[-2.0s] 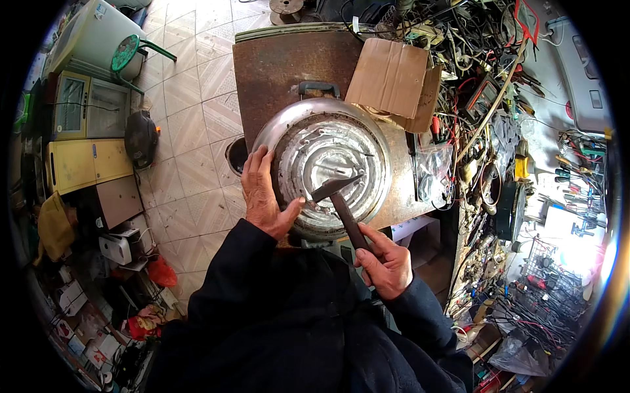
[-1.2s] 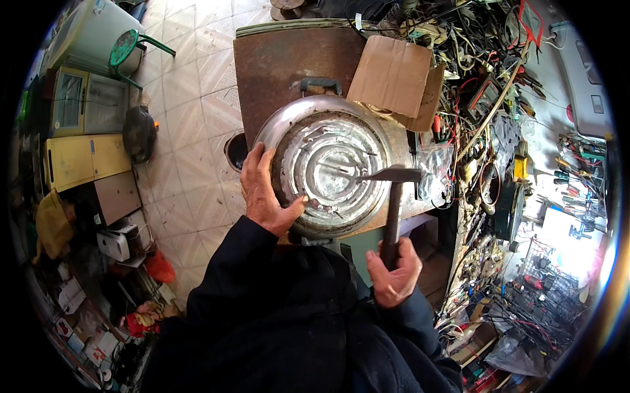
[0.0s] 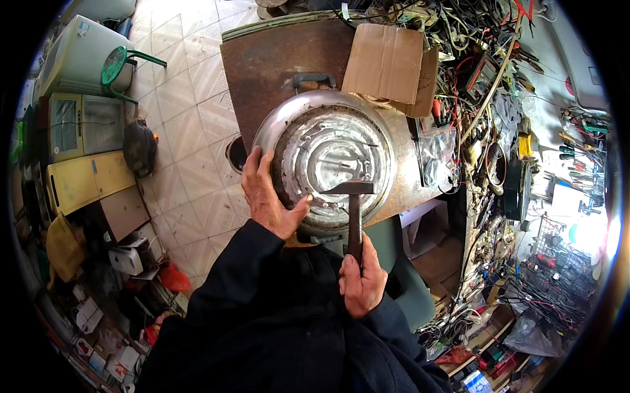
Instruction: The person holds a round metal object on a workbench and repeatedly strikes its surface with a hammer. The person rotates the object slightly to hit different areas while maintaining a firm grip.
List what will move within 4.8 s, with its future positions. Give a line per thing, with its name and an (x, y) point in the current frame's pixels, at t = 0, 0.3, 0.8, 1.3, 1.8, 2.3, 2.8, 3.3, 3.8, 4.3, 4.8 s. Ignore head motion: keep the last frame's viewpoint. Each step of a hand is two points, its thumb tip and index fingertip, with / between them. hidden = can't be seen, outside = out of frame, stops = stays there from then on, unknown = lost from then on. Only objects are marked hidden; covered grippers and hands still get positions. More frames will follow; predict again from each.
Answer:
hammer with dark wooden handle: (355, 213) (349, 213) (342, 216) (335, 226) (320, 230) (329, 251) (337, 214) (397, 215) (363, 219) (352, 215) (353, 216)
right hand: (344, 258)/(356, 234) (346, 258)/(358, 232) (344, 259)/(358, 230) (347, 260)/(353, 233) (350, 261)/(341, 239) (347, 274)/(352, 253) (346, 254)/(357, 226) (381, 254)/(397, 234) (362, 260)/(382, 236) (353, 264)/(370, 234) (355, 264)/(370, 235)

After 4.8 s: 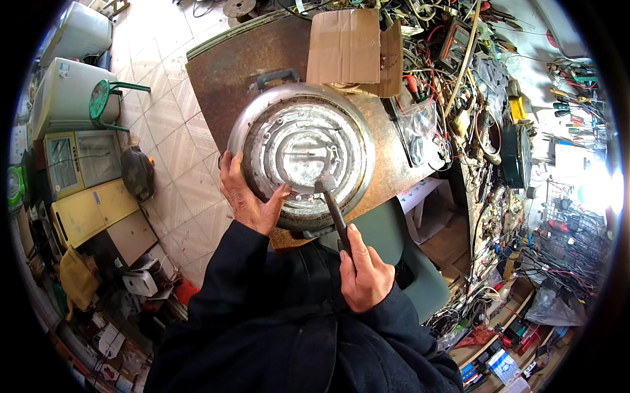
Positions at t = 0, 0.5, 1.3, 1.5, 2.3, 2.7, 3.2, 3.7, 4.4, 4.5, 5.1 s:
hammer with dark wooden handle: (333, 207) (329, 208) (335, 212) (332, 214) (344, 240) (336, 233) (337, 229) (337, 230) (341, 244) (337, 237) (355, 240)
right hand: (343, 257)/(351, 225) (344, 257)/(350, 226) (345, 258)/(352, 228) (347, 258)/(351, 228) (375, 248)/(375, 235) (379, 229)/(368, 218) (382, 219)/(364, 209) (384, 219)/(366, 209) (385, 239)/(371, 225) (381, 237)/(367, 222) (367, 253)/(372, 233)

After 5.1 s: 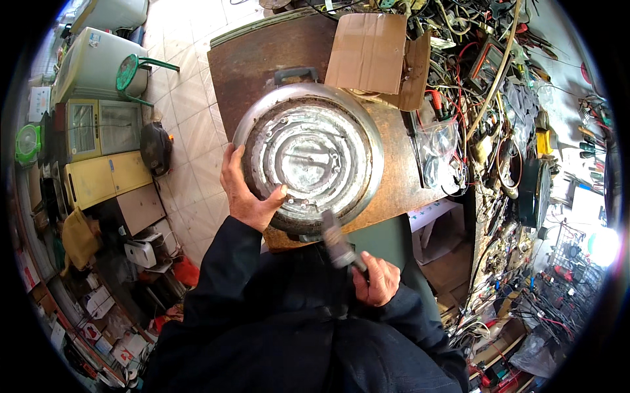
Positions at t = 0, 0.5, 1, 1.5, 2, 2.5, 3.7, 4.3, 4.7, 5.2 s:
hammer with dark wooden handle: (345, 253) (351, 236) (334, 239) (327, 250) (326, 243) (316, 226) (304, 217) (293, 214) (297, 213) (315, 227)
left hand: (284, 188)/(239, 147) (283, 186)/(238, 144) (286, 186)/(262, 129) stops
right hand: (356, 268)/(363, 249) (332, 274)/(352, 255) (309, 273)/(336, 257) (295, 271)/(323, 261) (298, 270)/(324, 256) (294, 274)/(315, 252) (292, 275)/(301, 247) (273, 271)/(286, 239) (275, 271)/(293, 243) (282, 270)/(312, 251)

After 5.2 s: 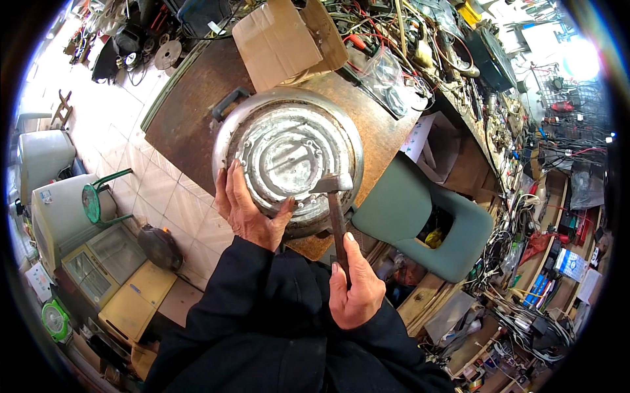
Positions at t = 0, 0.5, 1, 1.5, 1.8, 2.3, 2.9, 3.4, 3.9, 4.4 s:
hammer with dark wooden handle: (336, 211) (343, 211) (355, 204) (350, 182) (346, 178) (328, 193) (324, 204) (325, 202) (323, 204) (348, 188)
right hand: (336, 265)/(348, 231) (339, 265)/(354, 232) (346, 256)/(362, 226) (354, 238)/(363, 206) (356, 235)/(359, 205) (358, 231)/(342, 210) (356, 236)/(339, 216) (357, 243)/(338, 221) (358, 245)/(342, 223) (365, 237)/(367, 207)

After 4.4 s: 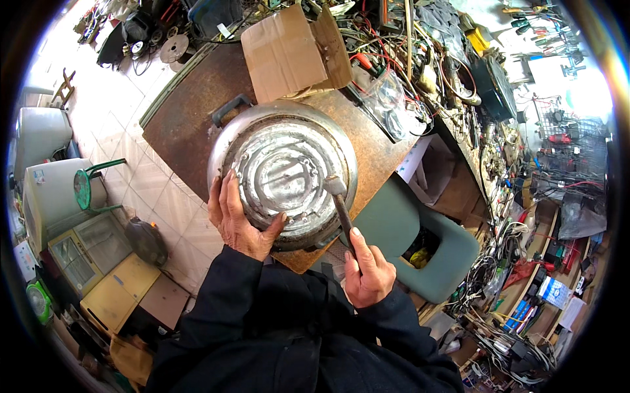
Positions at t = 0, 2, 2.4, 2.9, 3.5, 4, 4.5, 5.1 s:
hammer with dark wooden handle: (342, 208) (336, 179) (301, 152) (292, 141) (302, 143) (308, 156) (313, 178) (306, 182)
right hand: (353, 258)/(358, 229) (356, 220)/(351, 192) (340, 192)/(325, 158) (337, 172)/(314, 139) (343, 178)/(320, 147) (353, 183)/(327, 161) (365, 177)/(329, 176) (364, 180)/(325, 179)

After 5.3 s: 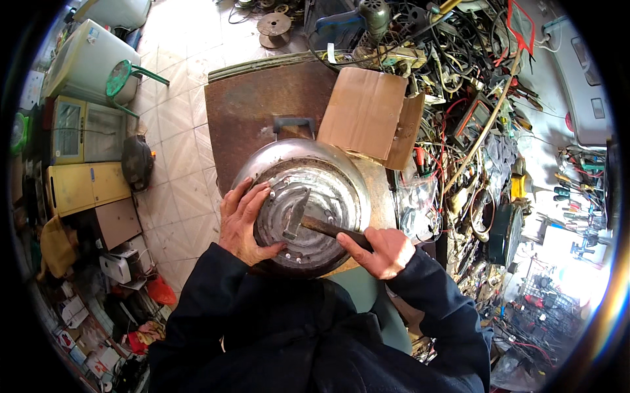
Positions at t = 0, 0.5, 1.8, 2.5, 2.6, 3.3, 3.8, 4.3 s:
hammer with dark wooden handle: (319, 226) (347, 186) (344, 194) (356, 196) (359, 193) (332, 217) (327, 231) (332, 234)
left hand: (280, 242)/(269, 189) (281, 243)/(269, 190) (302, 225)/(303, 193) (302, 225)/(303, 195) (303, 224)/(303, 194) (301, 225)/(306, 192) (297, 231)/(306, 194) (293, 229)/(304, 194)
right hand: (363, 253)/(338, 236) (364, 230)/(365, 198) (361, 236)/(362, 206) (367, 239)/(372, 211) (369, 238)/(373, 211) (366, 250)/(351, 233) (364, 258)/(347, 241) (367, 259)/(351, 239)

